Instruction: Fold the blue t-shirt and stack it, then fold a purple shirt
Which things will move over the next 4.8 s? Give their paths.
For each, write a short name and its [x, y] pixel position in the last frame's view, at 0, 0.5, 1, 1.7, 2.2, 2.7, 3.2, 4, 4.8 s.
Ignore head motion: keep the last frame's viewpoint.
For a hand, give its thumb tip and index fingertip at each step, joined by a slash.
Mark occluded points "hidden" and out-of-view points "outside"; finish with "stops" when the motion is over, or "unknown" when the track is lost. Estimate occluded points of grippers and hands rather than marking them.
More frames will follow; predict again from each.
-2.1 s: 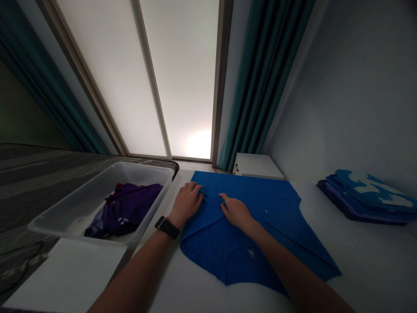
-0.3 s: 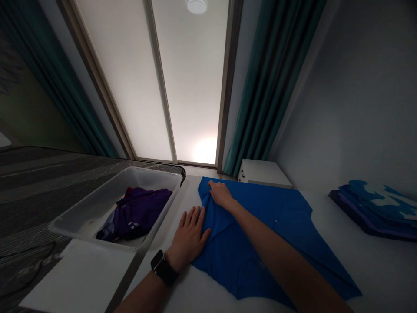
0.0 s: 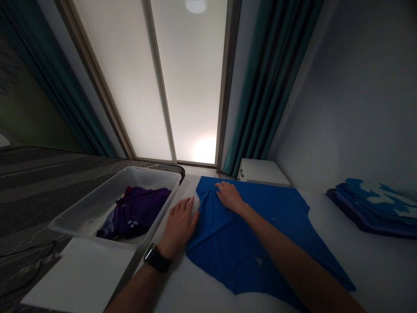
blue t-shirt: [258, 211] [254, 213] [250, 212] [253, 212] [252, 212] [252, 212] [253, 212] [255, 214] [258, 213]
left hand: [197, 212]/[195, 199] [196, 207]/[199, 201] [202, 189]/[204, 186] [193, 187]/[197, 185] [201, 191]/[201, 190] [197, 190]/[200, 190] [198, 191]/[200, 189] [191, 248]/[192, 248] [186, 251]/[187, 253]
right hand: [217, 191]/[214, 187] [272, 200]/[264, 190] [265, 212]/[255, 207] [242, 238]/[231, 224] [241, 237]/[230, 224] [241, 237]/[230, 224] [243, 234]/[232, 222] [243, 234]/[233, 223] [239, 222]/[231, 217]

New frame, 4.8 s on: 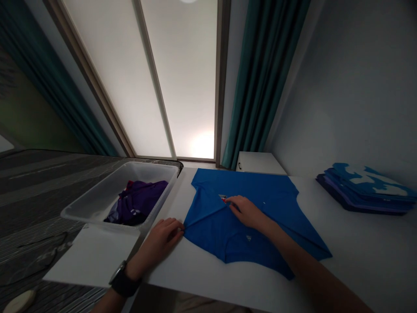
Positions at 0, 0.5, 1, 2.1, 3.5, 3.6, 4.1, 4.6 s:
blue t-shirt: [248, 197] [256, 196] [243, 199] [245, 199] stops
left hand: [182, 232]/[183, 234] [182, 231]/[184, 230] [183, 231]/[183, 234] [206, 203]/[207, 190] [207, 205]/[205, 192] [206, 203]/[205, 190] [191, 185]/[195, 181] [196, 182]/[199, 181]
right hand: [230, 206]/[223, 203] [237, 198]/[232, 199] [251, 195]/[246, 196] [228, 215]/[219, 210] [206, 179]/[205, 177] [207, 178]/[205, 176] [200, 196]/[201, 185] [200, 198]/[201, 186]

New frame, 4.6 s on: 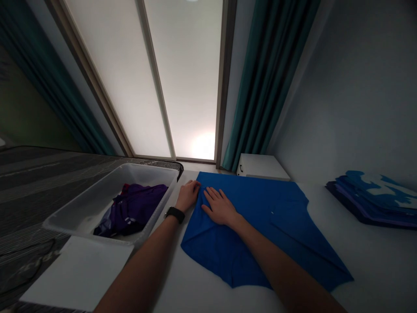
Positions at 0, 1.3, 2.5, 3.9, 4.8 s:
blue t-shirt: [253, 209] [252, 208] [251, 210] [253, 225] [247, 219]
left hand: [197, 187]/[200, 186] [211, 205]/[207, 191] [234, 237]/[231, 211] [234, 267]/[235, 234] [215, 194]/[214, 185]
right hand: [202, 205]/[203, 191] [213, 199]/[209, 189] [277, 240]/[278, 219] [290, 271]/[287, 240] [283, 204]/[284, 195]

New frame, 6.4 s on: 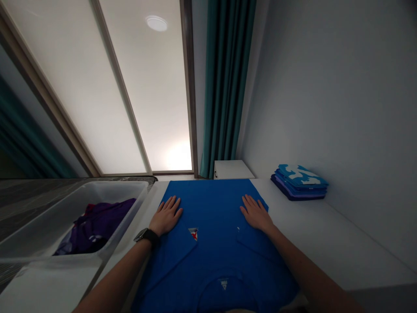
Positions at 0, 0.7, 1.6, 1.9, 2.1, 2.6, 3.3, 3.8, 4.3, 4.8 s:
blue t-shirt: [216, 228] [217, 230] [218, 233] [218, 232] [217, 231] [217, 230] [218, 231] [220, 237] [220, 237] [218, 234]
left hand: [182, 209]/[180, 198] [178, 191]/[179, 186] [172, 180]/[172, 181] [172, 178]/[172, 180] [175, 174]/[175, 176] [193, 195]/[193, 199] stops
right hand: [241, 206]/[244, 197] [234, 194]/[235, 189] [233, 193]/[232, 188] [233, 193]/[232, 188] [233, 193]/[231, 189] [233, 193]/[231, 189] [235, 188]/[233, 184] [249, 178]/[246, 179] [248, 177]/[247, 179] [238, 194]/[235, 196]

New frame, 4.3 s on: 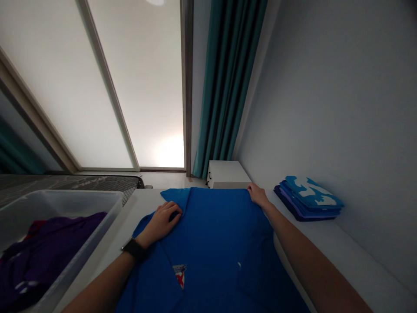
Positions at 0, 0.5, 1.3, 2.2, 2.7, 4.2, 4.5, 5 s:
left hand: [180, 214]/[181, 216] [180, 215]/[181, 216] [155, 199]/[156, 197] [168, 193]/[166, 191] [166, 195]/[165, 191] [153, 162]/[153, 161] [151, 175]/[151, 173] [153, 198]/[152, 198]
right hand: [249, 188]/[247, 190] [239, 215]/[236, 217] [237, 227]/[230, 216] [245, 209]/[239, 203] [243, 194]/[246, 193] [258, 170]/[258, 167] [257, 179]/[257, 178] [255, 199]/[255, 198]

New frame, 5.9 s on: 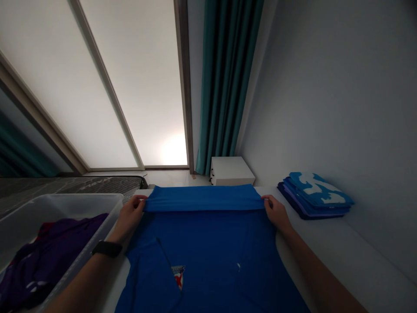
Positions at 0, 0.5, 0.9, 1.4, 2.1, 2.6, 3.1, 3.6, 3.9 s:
blue t-shirt: [210, 263] [209, 264] [210, 264] [210, 265] [210, 264] [210, 268] [206, 272] [205, 275] [203, 278]
left hand: [145, 201]/[147, 200] [143, 203]/[145, 202] [141, 209]/[144, 207] [143, 217]/[146, 215] [142, 217]/[144, 215] [135, 231]/[140, 229] [134, 244]/[139, 242] [138, 250]/[138, 254] [137, 248]/[136, 253]
right hand: [266, 201]/[261, 199] [266, 205]/[260, 202] [264, 206]/[259, 204] [264, 213]/[258, 209] [266, 213]/[261, 209] [249, 215]/[243, 212] [167, 235]/[164, 239] [152, 245]/[153, 246] [147, 245]/[145, 241]

